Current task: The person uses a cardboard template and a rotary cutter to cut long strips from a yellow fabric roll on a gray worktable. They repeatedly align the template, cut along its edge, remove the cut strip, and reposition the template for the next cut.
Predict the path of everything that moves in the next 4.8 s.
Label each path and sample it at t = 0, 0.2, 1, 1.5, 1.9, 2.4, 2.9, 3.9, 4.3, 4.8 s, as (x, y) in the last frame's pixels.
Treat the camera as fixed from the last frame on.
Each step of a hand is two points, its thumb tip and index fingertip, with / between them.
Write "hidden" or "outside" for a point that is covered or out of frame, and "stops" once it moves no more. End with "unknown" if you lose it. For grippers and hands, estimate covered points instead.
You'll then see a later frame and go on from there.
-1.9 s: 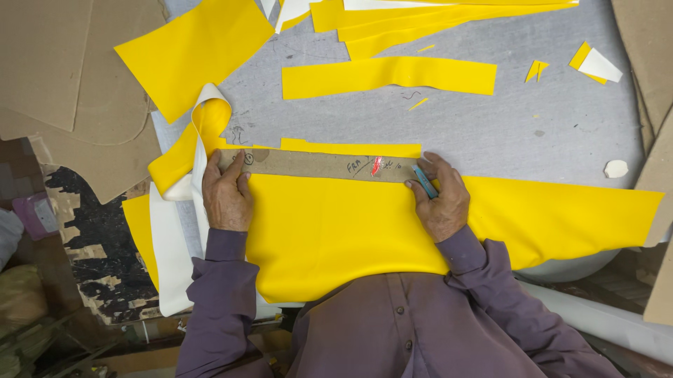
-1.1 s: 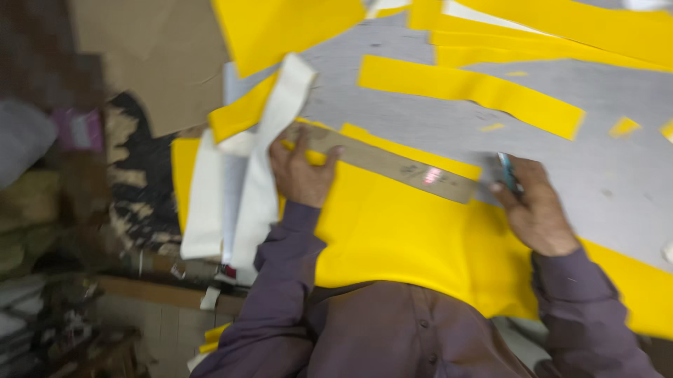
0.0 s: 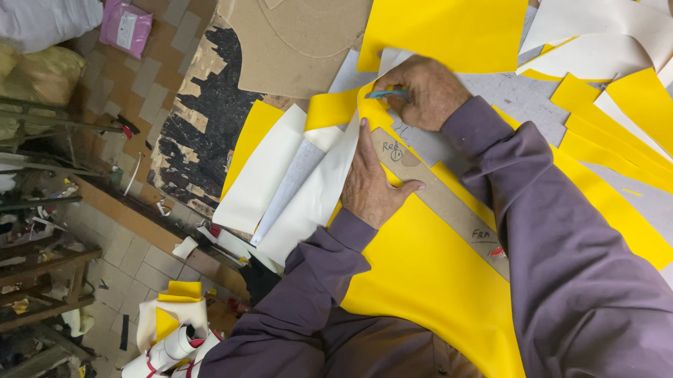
cardboard strip template: (442, 200) (445, 205) (446, 204) (443, 202) (392, 157) (462, 221) (441, 204) (446, 216) (451, 217) (453, 217)
blue-handled cutter: (387, 93) (392, 91) (408, 85) (418, 80) (411, 144) (435, 176) (510, 258) (569, 323) (516, 303) (510, 279)
left hand: (421, 188)/(358, 122) (421, 187)/(364, 128) (418, 186)/(351, 126) (418, 186)/(353, 132) (415, 186)/(368, 135) (404, 183)/(376, 140) (424, 198)/(374, 143) (416, 203)/(389, 155) (365, 164)/(379, 153) (387, 154)/(403, 166)
right hand: (388, 103)/(376, 88) (396, 55)/(384, 38) (391, 136)/(376, 131) (385, 130)/(377, 126) (407, 142)/(402, 128) (385, 147)/(388, 137) (464, 215)/(460, 199) (553, 322)/(570, 306) (514, 295)/(524, 278) (506, 290)/(514, 267)

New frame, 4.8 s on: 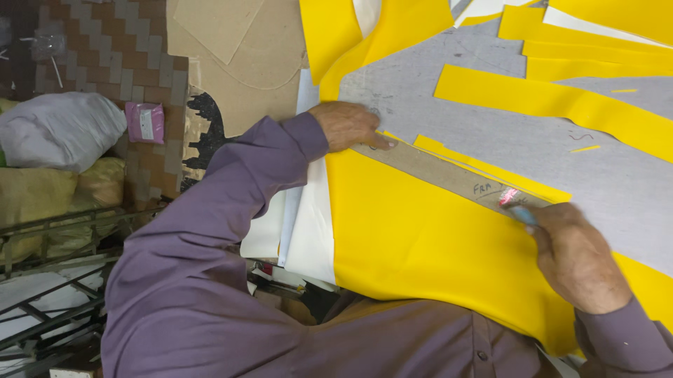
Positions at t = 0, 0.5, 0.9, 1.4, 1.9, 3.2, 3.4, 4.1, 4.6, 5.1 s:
cardboard strip template: (447, 175) (453, 181) (448, 182) (431, 177) (423, 173) (445, 229) (445, 229) (445, 229) (445, 229) (425, 217)
blue-handled cutter: (523, 215) (406, 180) (416, 186) (619, 271) (567, 231) (553, 210) (564, 261) outside outside (530, 257)
large yellow fabric sheet: (442, 242) (442, 242) (442, 242) (442, 242) (442, 242) (442, 242) (442, 242) (442, 242) (442, 242) (431, 268)
yellow fabric strip: (568, 103) (568, 103) (568, 103) (568, 103) (568, 103) (568, 103) (568, 103) (571, 107) (668, 69) hidden
yellow fabric strip: hidden hidden hidden hidden hidden (468, 185) (469, 201) (573, 105) outside hidden
left hand: (366, 141)/(386, 147) (371, 140)/(383, 150) (367, 132)/(389, 149) (370, 138)/(391, 152) (482, 214)/(517, 200) (429, 199)/(435, 152) (411, 190)/(418, 155) (477, 96)/(479, 62) (516, 59)/(516, 29) (375, 210)/(339, 170)
right hand: (523, 227)/(522, 202) (359, 156)/(352, 144) (369, 170)/(364, 157) (550, 248)/(538, 228) (560, 237)/(577, 222) (533, 218)/(552, 202) (547, 245)/(558, 236) outside outside (517, 246)/(517, 215)

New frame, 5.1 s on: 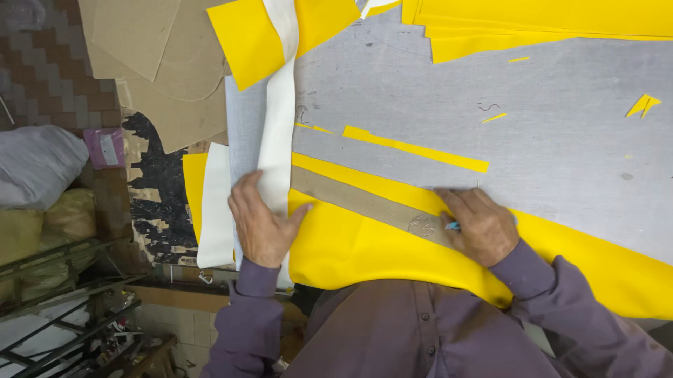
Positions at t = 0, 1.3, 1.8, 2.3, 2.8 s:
cardboard strip template: (363, 203) (377, 182) (472, 87) stops
blue-handled cutter: (452, 226) (460, 203) (672, 264) outside (593, 145)
large yellow fabric sheet: (384, 250) (384, 228) (405, 230) (400, 231) (338, 205)
left hand: (308, 203)/(262, 169) (232, 176)/(228, 187) (243, 175)/(231, 186) (228, 194)/(221, 189) (170, 182)/(164, 176)
right hand: (441, 217)/(436, 188) (456, 202)/(436, 179) (627, 277)/(664, 246) outside (557, 171)/(569, 152)

